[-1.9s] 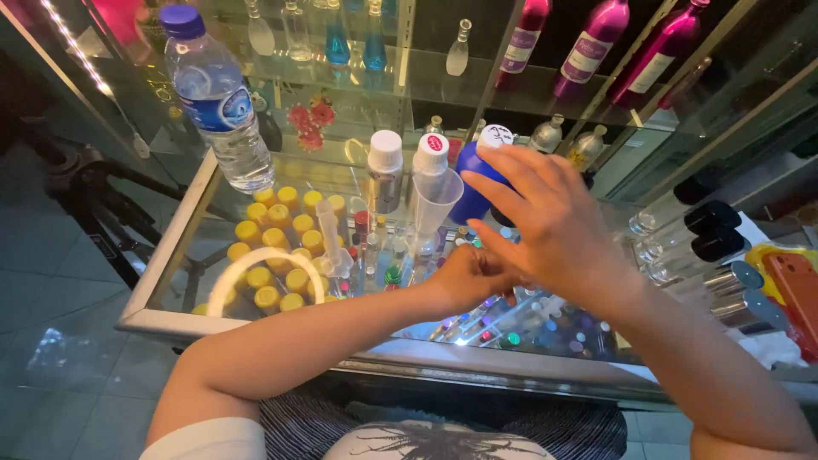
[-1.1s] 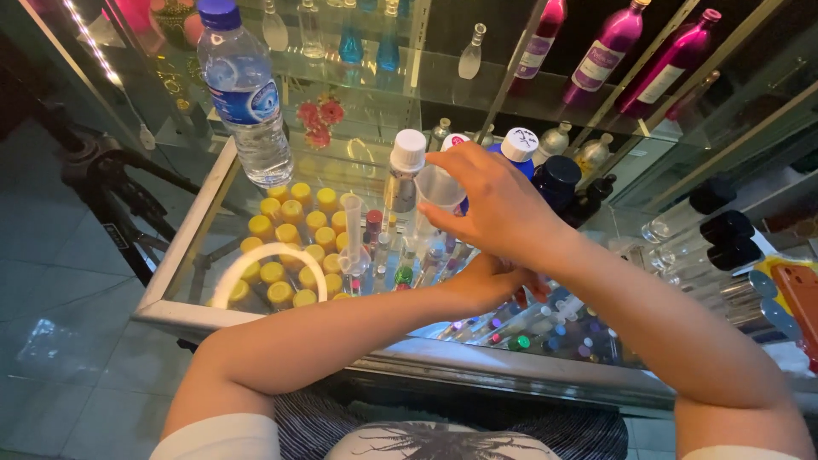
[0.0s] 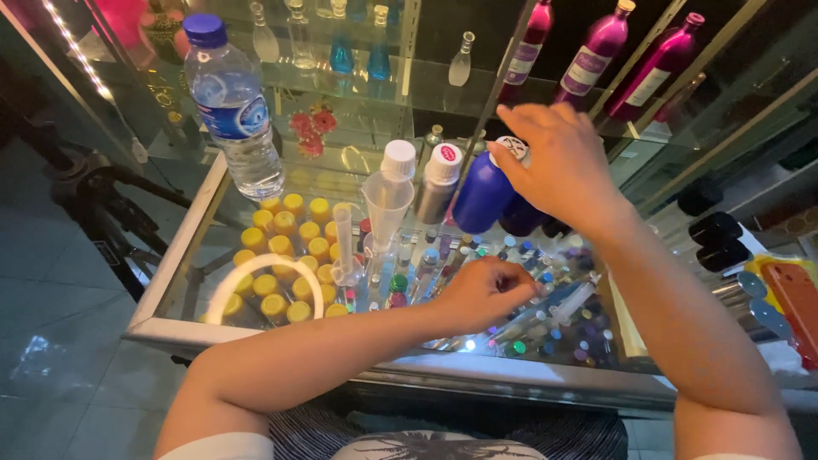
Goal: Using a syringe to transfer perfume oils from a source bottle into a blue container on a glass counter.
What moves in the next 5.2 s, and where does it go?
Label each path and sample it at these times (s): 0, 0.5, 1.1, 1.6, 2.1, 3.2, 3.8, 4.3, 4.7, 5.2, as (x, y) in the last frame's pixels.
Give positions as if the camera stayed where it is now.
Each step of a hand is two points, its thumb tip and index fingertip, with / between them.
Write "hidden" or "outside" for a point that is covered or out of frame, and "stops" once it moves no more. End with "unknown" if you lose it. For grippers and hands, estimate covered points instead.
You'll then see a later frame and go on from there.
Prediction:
blue bottle: (483, 193) (529, 214) (592, 245) (602, 221) (573, 218) (579, 220) stops
white cap with black handwriting: (513, 149) (519, 172) (558, 218) (568, 214) stops
left hand: (533, 291)/(532, 299) (515, 255)/(497, 219) (547, 296)/(513, 212) (544, 283)/(521, 216) stops
right hand: (493, 149)/(500, 114) (506, 181)/(499, 157) (542, 228)/(534, 196) (558, 232)/(544, 209) (561, 233)/(549, 194) (558, 237)/(549, 194) (562, 235)/(548, 199) (561, 241)/(548, 196) (554, 243)/(547, 188) (551, 243)/(546, 186)

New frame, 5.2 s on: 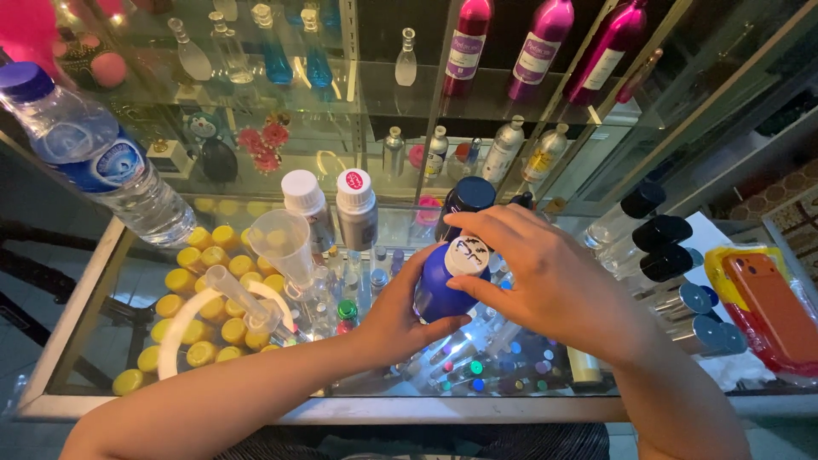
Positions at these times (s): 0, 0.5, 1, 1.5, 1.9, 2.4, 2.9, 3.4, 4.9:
white cap with black handwriting: (467, 257) (466, 258) (466, 258) (465, 258) (465, 260) (479, 246) (487, 276) (492, 296) (492, 296)
clear syringe with needle: (501, 340) (501, 340) (501, 340) (501, 340) (501, 340) (501, 340) (501, 340) (501, 340) (644, 220)
right hand: (457, 286)/(447, 220) (454, 288)/(446, 221) (454, 289)/(443, 221) (455, 290)/(438, 230) (451, 301)/(436, 226) (473, 277)/(451, 222) (490, 305)/(483, 264) (521, 283)/(535, 234) (658, 241)/(672, 189)

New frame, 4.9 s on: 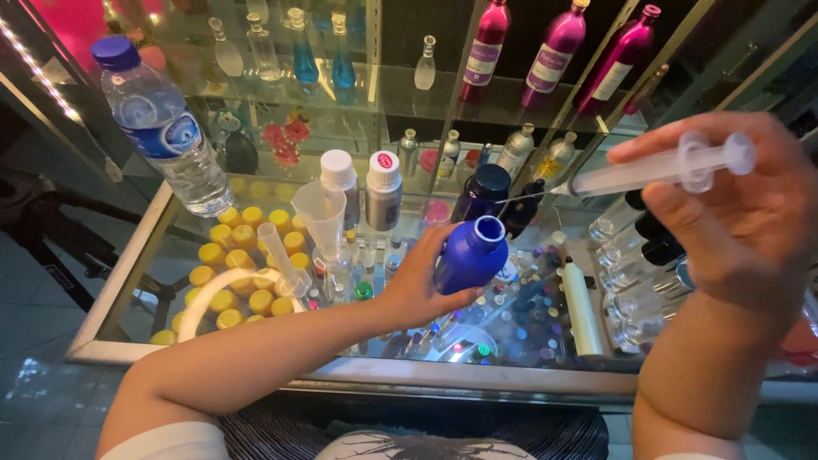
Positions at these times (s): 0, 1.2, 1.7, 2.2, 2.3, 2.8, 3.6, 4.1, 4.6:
clear syringe with needle: (645, 171) (523, 183) stops
right hand: (657, 192)/(669, 147) (555, 153)/(519, 153) (547, 160)/(510, 155) (546, 161)/(508, 157) (546, 161)/(509, 158) (545, 164)/(507, 157) (546, 165)/(497, 174) (548, 165)/(500, 180) (549, 165)/(502, 186)

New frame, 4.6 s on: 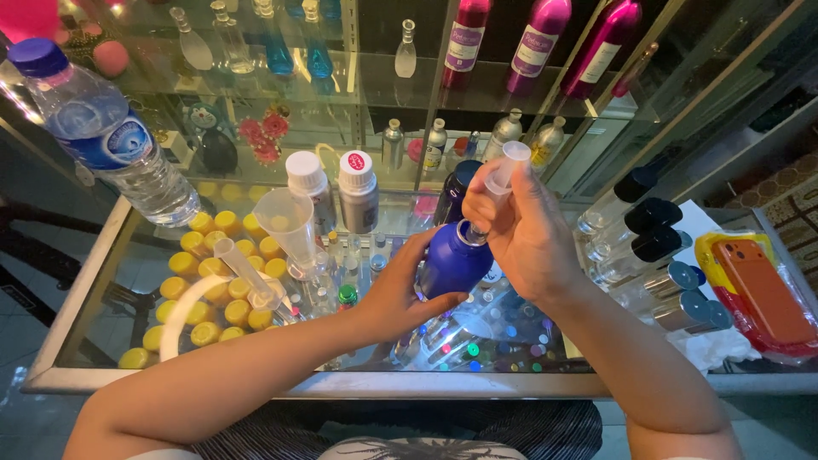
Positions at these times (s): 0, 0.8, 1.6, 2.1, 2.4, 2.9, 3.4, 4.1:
clear syringe with needle: (496, 189) (499, 190) (508, 193) (510, 193) (519, 179) (573, 168) (640, 175) (714, 191)
narrow clear graduated cylinder: (245, 271) (245, 271) (245, 271) (245, 271) (245, 271) (245, 271) (245, 271) (421, 237)
left hand: (463, 300)/(448, 230) (463, 300)/(447, 229) (463, 301)/(447, 231) (463, 303)/(446, 230) (463, 302)/(435, 222) (395, 376)/(324, 346) (266, 262)/(202, 226) (433, 239)/(418, 247)
right hand: (526, 167)/(476, 190) (535, 165)/(480, 198) (550, 165)/(489, 207) (561, 164)/(493, 209) (575, 145)/(503, 184) (663, 154)/(567, 161) (806, 213)/(672, 140) outside/(741, 189)

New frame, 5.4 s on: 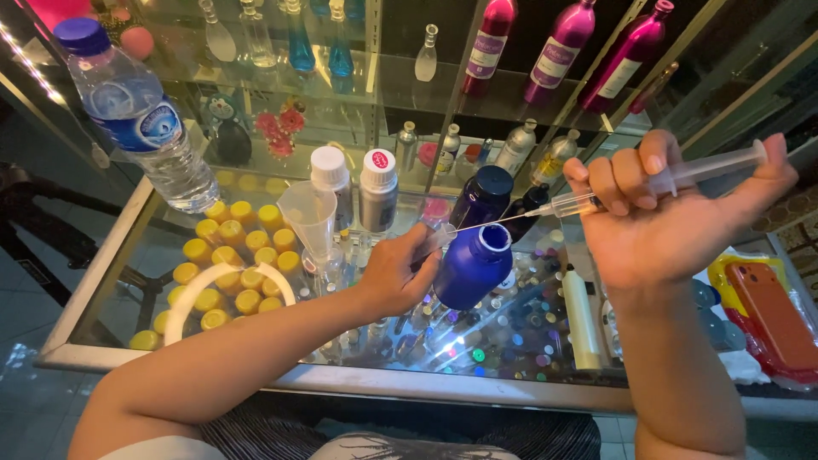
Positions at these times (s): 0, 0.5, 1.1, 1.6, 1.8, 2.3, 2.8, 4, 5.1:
right hand: (778, 158)/(661, 185) (771, 159)/(658, 188) (762, 156)/(654, 187) (764, 156)/(649, 183) (768, 161)/(648, 182) (761, 158)/(647, 182) (757, 156)/(644, 182) (751, 154)/(643, 183) (748, 153)/(641, 184)

